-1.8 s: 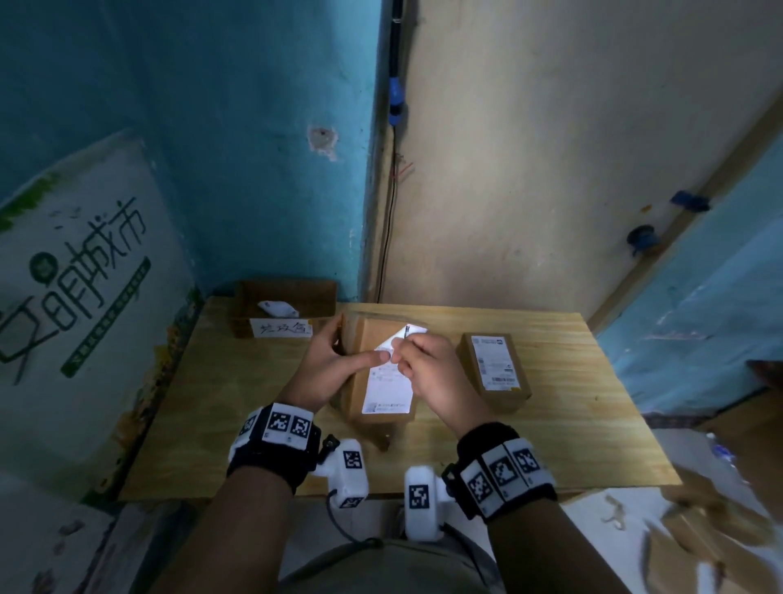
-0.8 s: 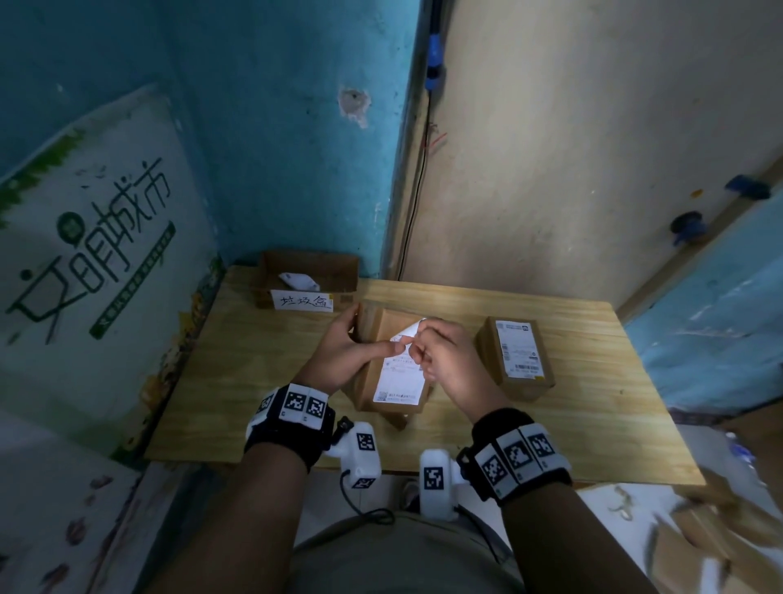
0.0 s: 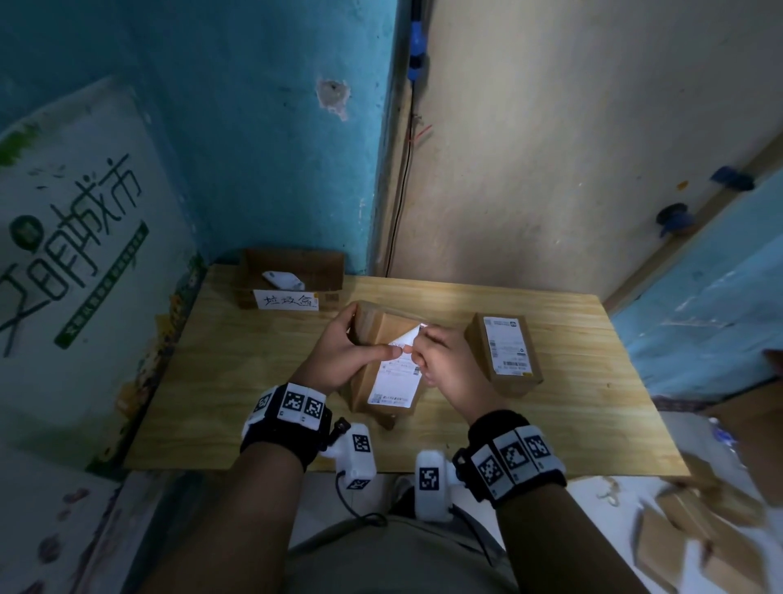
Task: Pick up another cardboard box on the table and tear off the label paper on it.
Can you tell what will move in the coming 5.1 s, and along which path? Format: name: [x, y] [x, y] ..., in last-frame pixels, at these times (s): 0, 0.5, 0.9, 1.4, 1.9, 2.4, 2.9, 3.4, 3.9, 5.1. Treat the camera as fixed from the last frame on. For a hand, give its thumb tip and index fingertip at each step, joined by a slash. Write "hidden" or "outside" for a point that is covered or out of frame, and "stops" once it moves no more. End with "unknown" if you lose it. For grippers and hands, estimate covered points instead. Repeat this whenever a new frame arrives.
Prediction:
brown cardboard box: [389, 363] [386, 368] [386, 367] [405, 363] [432, 335] [463, 310] [481, 316] [498, 331] [508, 332] [516, 339]
white shipping label: [399, 370] [395, 375] [396, 375] [414, 372] [443, 346] [478, 320] [497, 329] [511, 346] [527, 347] [534, 354]
left hand: [399, 353]/[382, 318] [397, 361]/[378, 328] [397, 360]/[378, 324] [415, 355]/[393, 320] [446, 331]/[420, 301] [485, 302]/[441, 268] [498, 318]/[470, 274] [521, 332]/[485, 292] [526, 334]/[493, 294] [536, 342]/[490, 281]
right hand: [420, 345]/[415, 354] [415, 351]/[411, 360] [411, 353]/[413, 363] [435, 355]/[434, 365] [464, 323]/[456, 333] [486, 285]/[488, 297] [507, 297]/[511, 311] [520, 310]/[519, 333] [533, 311]/[535, 331] [540, 319]/[543, 330]

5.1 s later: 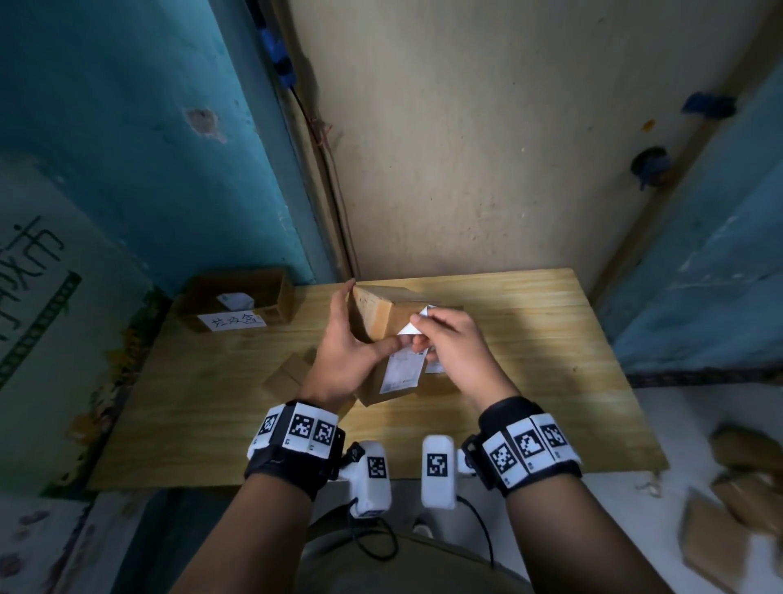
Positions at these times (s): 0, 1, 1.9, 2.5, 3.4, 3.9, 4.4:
brown cardboard box: [389, 340] [367, 324] [380, 312] [378, 320] [390, 328] [396, 334] [410, 312]
white shipping label: [406, 355] [381, 338] [395, 324] [394, 330] [396, 327] [396, 333] [400, 324]
left hand: [406, 342]/[359, 283] [374, 330]/[337, 270] [386, 314]/[350, 261] [382, 321]/[347, 268] [381, 316]/[354, 285] [380, 316]/[370, 305] [407, 268]/[406, 324]
right hand: [414, 316]/[412, 328] [392, 307]/[382, 318] [405, 293]/[400, 302] [404, 298]/[400, 310] [393, 323]/[419, 295] [395, 330]/[432, 294] [391, 320]/[445, 280]

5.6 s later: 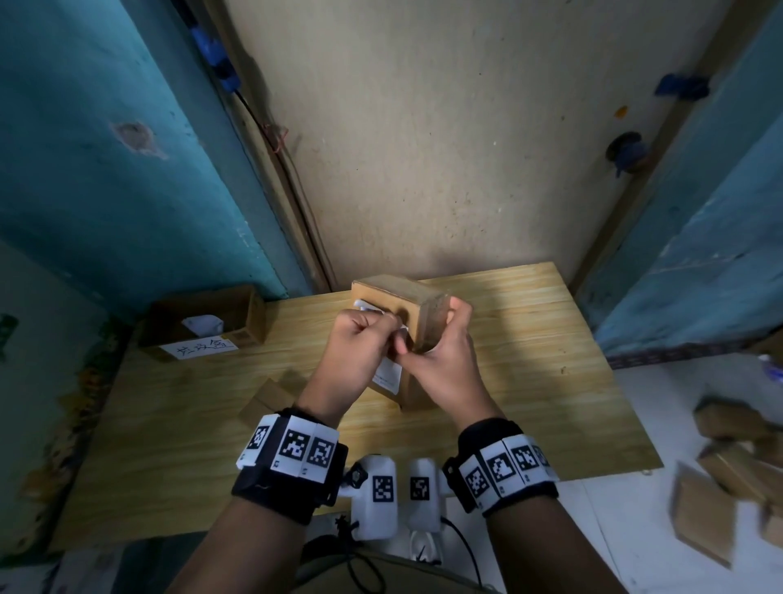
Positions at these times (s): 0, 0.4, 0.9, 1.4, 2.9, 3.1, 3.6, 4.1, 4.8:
brown cardboard box: [403, 334] [409, 336] [409, 325] [408, 320] [313, 304] [290, 321] [265, 329] [260, 333] [266, 337]
white shipping label: [383, 349] [392, 347] [379, 332] [381, 314] [276, 295] [251, 314] [225, 318] [213, 325] [222, 333]
left hand: [394, 317]/[404, 352] [400, 324]/[390, 344] [396, 316]/[394, 340] [393, 330]/[398, 342] [266, 297]/[278, 332] [242, 315]/[249, 352] [217, 311]/[226, 357] [197, 314]/[209, 353] [202, 318]/[221, 354]
right hand: [392, 343]/[439, 303] [394, 346]/[444, 304] [396, 347]/[446, 313] [404, 339]/[446, 309] [298, 322]/[370, 305] [273, 337]/[348, 323] [242, 340]/[318, 325] [248, 336]/[307, 331] [272, 339]/[313, 336]

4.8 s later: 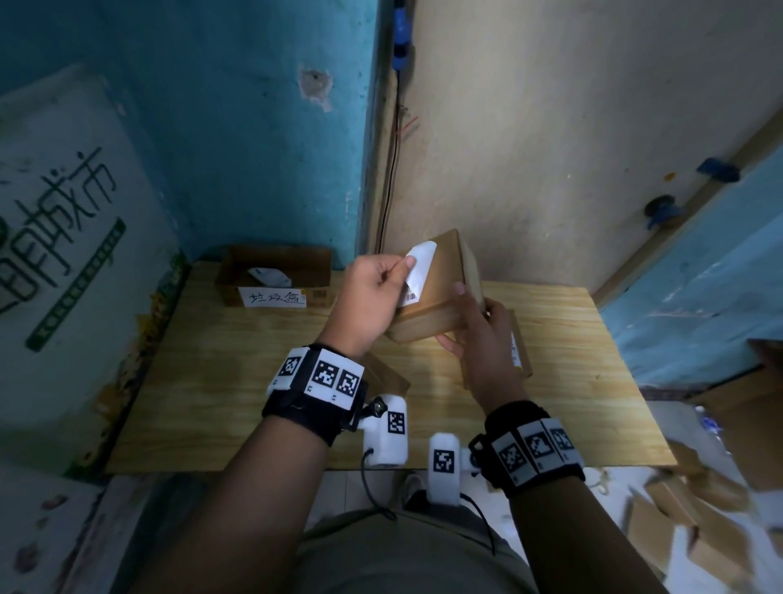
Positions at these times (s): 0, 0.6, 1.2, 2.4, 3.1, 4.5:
brown cardboard box: [432, 287] [438, 294] [430, 295] [421, 301] [407, 290] [416, 299]
white shipping label: [417, 272] [422, 280] [412, 281] [405, 290] [400, 279] [400, 306]
left hand: [410, 254]/[403, 291] [414, 262]/[409, 295] [405, 262]/[404, 296] [388, 256]/[411, 292] [395, 290]/[348, 264] [396, 295]/[380, 238]
right hand: [456, 286]/[466, 295] [462, 295]/[472, 304] [453, 295]/[461, 302] [454, 293]/[452, 303] [458, 294]/[435, 293] [400, 329]/[428, 295]

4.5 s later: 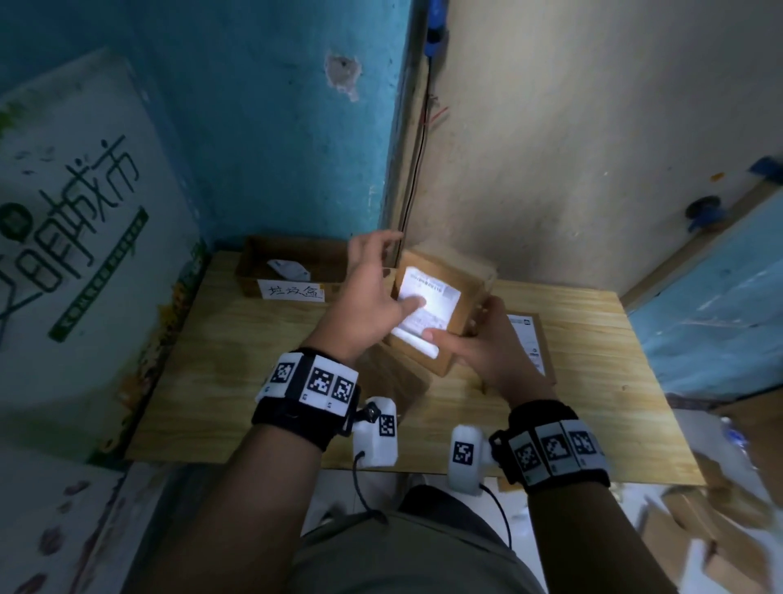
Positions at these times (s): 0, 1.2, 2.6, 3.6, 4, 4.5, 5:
brown cardboard box: [440, 304] [461, 281] [444, 296] [434, 305] [442, 305] [446, 300] [461, 303]
white shipping label: [423, 311] [447, 267] [420, 278] [424, 294] [430, 295] [430, 286] [443, 297]
left hand: [420, 300]/[405, 239] [468, 297]/[450, 282] [438, 298]/[427, 319] [424, 281]/[418, 307] [428, 288]/[422, 312] [454, 307]/[437, 299] [451, 294]/[449, 299]
right hand: [422, 336]/[452, 299] [476, 293]/[468, 284] [461, 307]/[453, 296] [468, 311]/[468, 311] [464, 309]/[470, 306] [449, 310]/[474, 300] [468, 315]/[492, 304]

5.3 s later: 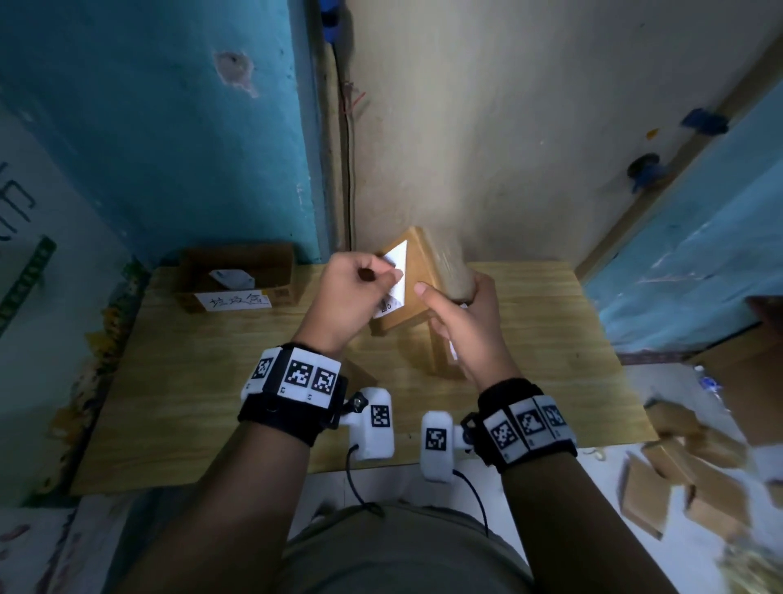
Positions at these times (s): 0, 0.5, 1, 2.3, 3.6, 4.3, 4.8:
brown cardboard box: [418, 279] [457, 258] [466, 267] [478, 263] [484, 273] [484, 277] [480, 279]
white shipping label: [391, 278] [434, 251] [443, 257] [456, 258] [456, 273] [450, 276] [423, 270]
left hand: [395, 269]/[395, 277] [431, 249]/[431, 255] [454, 265]/[449, 269] [459, 261]/[466, 257] [444, 269]/[464, 271] [433, 276]/[447, 274] [402, 269]/[416, 264]
right hand: [413, 281]/[444, 275] [457, 268]/[481, 256] [470, 277]/[485, 263] [487, 276]/[501, 266] [509, 280]/[513, 274] [509, 281]/[517, 275] [517, 275]/[506, 284]

